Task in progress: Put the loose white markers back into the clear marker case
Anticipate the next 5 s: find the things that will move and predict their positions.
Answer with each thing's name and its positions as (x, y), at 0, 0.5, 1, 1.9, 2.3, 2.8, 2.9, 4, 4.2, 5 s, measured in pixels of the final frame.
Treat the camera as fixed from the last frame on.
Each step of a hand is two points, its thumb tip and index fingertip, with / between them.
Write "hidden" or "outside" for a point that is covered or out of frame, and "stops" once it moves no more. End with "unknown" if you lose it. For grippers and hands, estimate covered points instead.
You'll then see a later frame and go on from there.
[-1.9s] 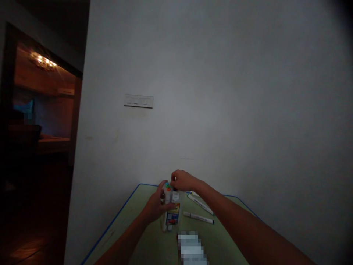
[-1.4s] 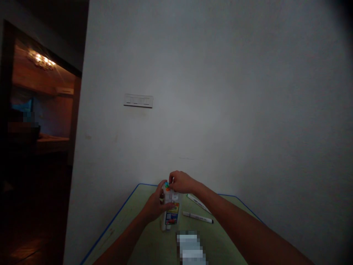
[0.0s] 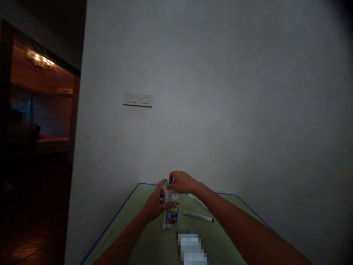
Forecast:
white marker with purple cap: (174, 202) (180, 197) stops
white marker with grey cap: (199, 216) (199, 216) (192, 200) (181, 174) (174, 188) (175, 195) (175, 196) hidden hidden hidden
white marker with green cap: (199, 202) (199, 202) (199, 202) (199, 202) (199, 202) hidden hidden (199, 201) (200, 198) (185, 174)
right hand: (171, 187)/(169, 184) (195, 201)/(190, 199) (193, 203)/(189, 202) (182, 167)/(183, 168) (174, 181)/(171, 182) (176, 186)/(172, 187) (175, 186)/(172, 187) (208, 209)/(206, 208) (209, 207)/(207, 206) (194, 166)/(196, 169)

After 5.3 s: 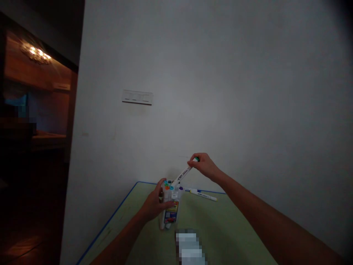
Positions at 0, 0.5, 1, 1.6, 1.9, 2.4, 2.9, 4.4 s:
white marker with green cap: (185, 172) (176, 171) (177, 173) (176, 171) (173, 182) (173, 190) (174, 189) (175, 181)
right hand: (188, 163)/(189, 166) (176, 161)/(178, 164) (176, 162)/(178, 165) (174, 159)/(180, 166) (175, 173)/(175, 175) (178, 191)/(172, 193) (177, 189)/(175, 192) (170, 168)/(174, 177)

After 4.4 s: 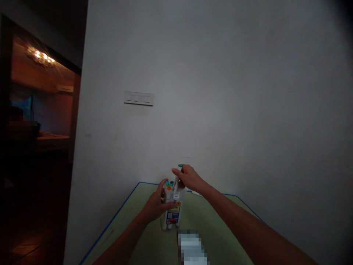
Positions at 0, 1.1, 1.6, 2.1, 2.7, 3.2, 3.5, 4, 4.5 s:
white marker with green cap: (177, 182) hidden (174, 199) stops
right hand: (172, 169)/(176, 178) (173, 188)/(172, 190) (185, 187)/(180, 186) (211, 215)/(209, 212) (208, 222)/(206, 219) stops

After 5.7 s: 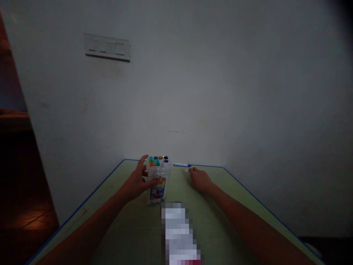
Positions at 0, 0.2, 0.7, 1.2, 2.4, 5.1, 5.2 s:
white marker with yellow cap: (194, 170) (201, 176) (212, 179) (212, 177) (204, 150) (204, 196) (204, 196)
left hand: (160, 180)/(149, 157) (160, 178)/(148, 156) (156, 177)/(145, 154) (148, 169)/(142, 152) (142, 136)/(143, 124) unknown
right hand: (193, 177)/(190, 173) (204, 180)/(200, 176) (213, 180)/(208, 174) (213, 178)/(207, 172) (204, 154)/(200, 149) unknown

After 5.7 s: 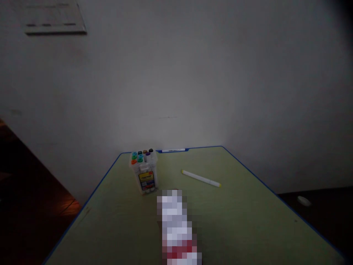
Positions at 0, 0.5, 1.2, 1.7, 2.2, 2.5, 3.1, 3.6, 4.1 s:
white marker with yellow cap: (201, 178) (201, 178) (196, 175) (193, 173) (194, 176) (194, 175) (196, 174) stops

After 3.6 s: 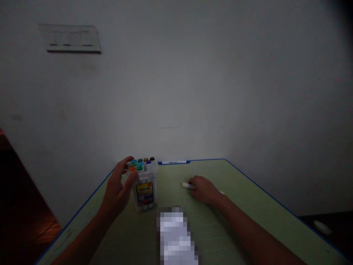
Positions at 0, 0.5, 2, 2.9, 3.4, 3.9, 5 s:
left hand: (136, 170)/(134, 159) (143, 174)/(136, 160) (137, 171)/(135, 160) stops

